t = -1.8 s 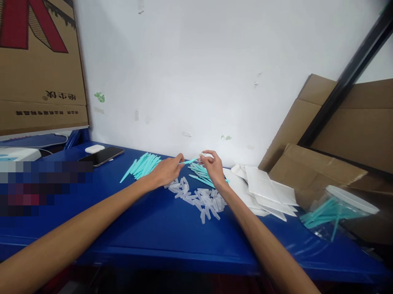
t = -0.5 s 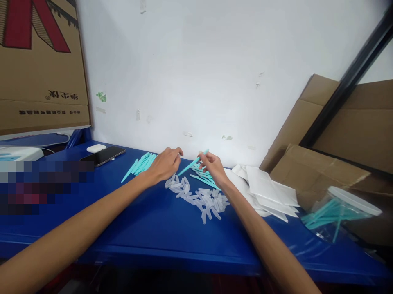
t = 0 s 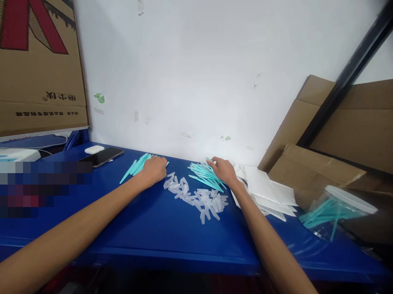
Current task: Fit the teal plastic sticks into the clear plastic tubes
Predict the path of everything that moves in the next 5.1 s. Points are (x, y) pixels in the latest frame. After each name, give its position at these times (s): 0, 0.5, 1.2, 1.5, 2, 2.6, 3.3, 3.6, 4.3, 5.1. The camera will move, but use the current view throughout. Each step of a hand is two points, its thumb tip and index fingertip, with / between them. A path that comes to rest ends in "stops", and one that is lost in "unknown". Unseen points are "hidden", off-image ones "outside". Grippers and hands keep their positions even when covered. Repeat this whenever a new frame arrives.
teal plastic stick: (213, 164) (204, 169) hidden hidden hidden hidden hidden hidden hidden hidden
teal plastic stick: hidden (163, 166) (163, 166) (163, 165) (170, 157) (181, 159) (183, 161) (183, 161) (183, 160) (183, 163)
clear plastic tube: hidden hidden (185, 178) (191, 169) (199, 159) (199, 157) (198, 160) (197, 160) (198, 158) (194, 162)
left hand: (163, 169)/(162, 168) (159, 169)/(161, 166) (159, 169)/(160, 169) (162, 167)/(159, 168) (175, 155)/(172, 156) (185, 161)/(187, 159) (186, 163)/(187, 158) (186, 164)/(187, 159) (186, 162)/(187, 159) (189, 164)/(186, 163)
right hand: (208, 161)/(210, 164) (202, 168)/(203, 167) (187, 179)/(189, 180) (192, 171)/(188, 168) (199, 159)/(199, 160) (200, 155)/(199, 160) (197, 157)/(199, 162) (197, 157)/(199, 163) (199, 155)/(199, 161) (195, 158)/(191, 164)

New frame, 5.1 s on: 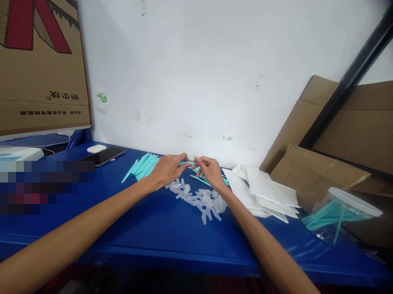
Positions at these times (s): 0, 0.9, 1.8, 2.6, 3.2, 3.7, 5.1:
teal plastic stick: (184, 163) (182, 155) (195, 162) hidden hidden hidden hidden
clear plastic tube: (195, 162) (191, 155) (204, 169) hidden hidden hidden hidden
teal plastic stick: hidden hidden (166, 167) (166, 167) (171, 162) (178, 163) (190, 160)
clear plastic tube: hidden hidden hidden hidden (188, 189) (198, 169) (202, 160)
left hand: (190, 164)/(188, 163) (185, 154)/(184, 155) (168, 165)/(166, 169) (171, 174)/(168, 172) (168, 166)/(171, 163) (181, 164)/(179, 165) (186, 161)/(185, 166)
right hand: (196, 158)/(192, 164) (196, 158)/(192, 163) (203, 168)/(201, 168) (189, 186)/(188, 184) (189, 189)/(189, 186) (196, 169)/(199, 170) (200, 160)/(200, 162)

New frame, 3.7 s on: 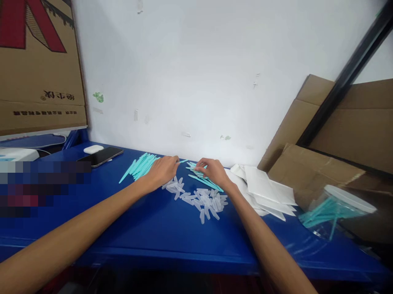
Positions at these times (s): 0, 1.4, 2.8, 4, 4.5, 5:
teal plastic stick: (176, 163) (188, 160) (200, 163) hidden hidden hidden
clear plastic tube: (196, 168) (200, 160) (208, 153) hidden hidden hidden
right hand: (194, 169)/(197, 170) (198, 160)/(198, 162) (213, 150)/(209, 148) (185, 174)/(182, 175) (184, 182)/(182, 179) (186, 180)/(188, 180)

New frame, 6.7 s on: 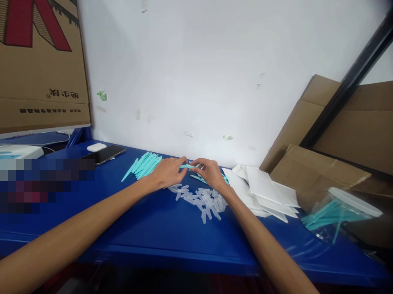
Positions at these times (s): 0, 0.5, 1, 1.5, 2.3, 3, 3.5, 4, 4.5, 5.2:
teal plastic stick: (186, 166) (185, 165) (185, 165) (176, 150) (189, 163) (203, 171) hidden hidden hidden hidden
clear plastic tube: (195, 167) (192, 165) (191, 164) (183, 146) (194, 175) hidden hidden hidden hidden hidden
teal plastic stick: hidden hidden hidden hidden hidden (165, 167) (167, 168) (170, 167) (178, 162) (180, 160)
clear plastic tube: hidden hidden hidden hidden hidden hidden (184, 188) (189, 174) (201, 170) (201, 166)
left hand: (187, 169)/(187, 165) (190, 165)/(187, 165) (188, 165)/(187, 167) (181, 148)/(180, 152) (180, 156)/(178, 158) (167, 171)/(166, 170) (166, 170)/(167, 170) (166, 170)/(169, 170) (174, 160)/(180, 161) (179, 161)/(182, 162)
right hand: (191, 168)/(190, 166) (191, 168)/(190, 161) (190, 168)/(188, 161) (190, 164)/(187, 159) (191, 167)/(192, 169) (197, 172)/(198, 173) (186, 187)/(186, 188) (192, 175)/(193, 177) (201, 171)/(202, 172) (201, 168)/(203, 168)

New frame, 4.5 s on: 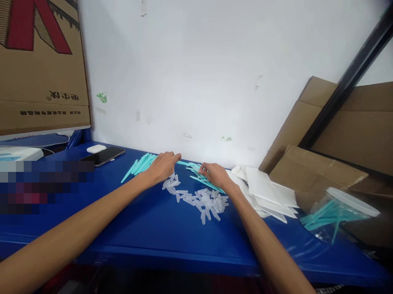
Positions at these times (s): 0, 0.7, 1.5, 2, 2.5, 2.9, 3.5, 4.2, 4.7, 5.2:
teal plastic stick: (177, 163) (179, 161) (185, 164) (194, 160) (209, 163) (212, 169) hidden hidden hidden hidden
clear plastic tube: (200, 171) (201, 167) (197, 166) (204, 153) (204, 158) (209, 166) hidden hidden hidden hidden
teal plastic stick: hidden hidden hidden hidden hidden (165, 169) (169, 167) (177, 165) stops
clear plastic tube: hidden hidden hidden hidden hidden hidden hidden hidden (180, 188) (186, 178)
left hand: (173, 161)/(180, 162) (179, 162)/(181, 163) (181, 163)/(184, 165) (192, 164)/(193, 163) (163, 171)/(162, 169) (165, 173)/(163, 172) (168, 169)/(167, 168) (179, 165)/(177, 166) stops
right hand: (200, 171)/(201, 173) (201, 168)/(203, 169) (196, 166)/(197, 169) (198, 156)/(194, 161) (205, 160)/(207, 164) (209, 166)/(211, 164) (179, 185)/(178, 184) (190, 178)/(192, 184) (181, 187)/(181, 187) (189, 178)/(190, 179)

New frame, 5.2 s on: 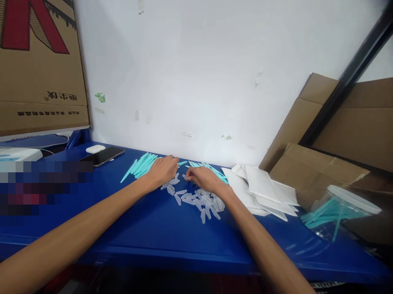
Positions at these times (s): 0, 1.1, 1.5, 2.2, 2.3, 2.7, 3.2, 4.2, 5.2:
teal plastic stick: (177, 165) (183, 166) (184, 165) (189, 161) (194, 161) (218, 162) (212, 167) hidden hidden
clear plastic tube: (185, 177) (191, 167) (193, 165) (200, 156) (203, 153) (213, 154) (209, 163) hidden hidden
teal plastic stick: hidden hidden hidden hidden hidden (171, 170) (170, 168) (188, 162) (192, 161)
left hand: (179, 165)/(176, 166) (184, 168)/(185, 169) (185, 168)/(187, 165) (189, 165)/(188, 162) (188, 164)/(187, 162) (169, 169)/(166, 174) (166, 169)/(166, 173) (189, 164)/(188, 164) (183, 162)/(181, 164)
right hand: (189, 177)/(189, 178) (191, 169)/(189, 169) (192, 167)/(190, 167) (200, 153)/(196, 157) (206, 149)/(202, 155) (214, 154)/(213, 159) (210, 164)/(208, 166) (190, 168)/(188, 163) (194, 165)/(193, 163)

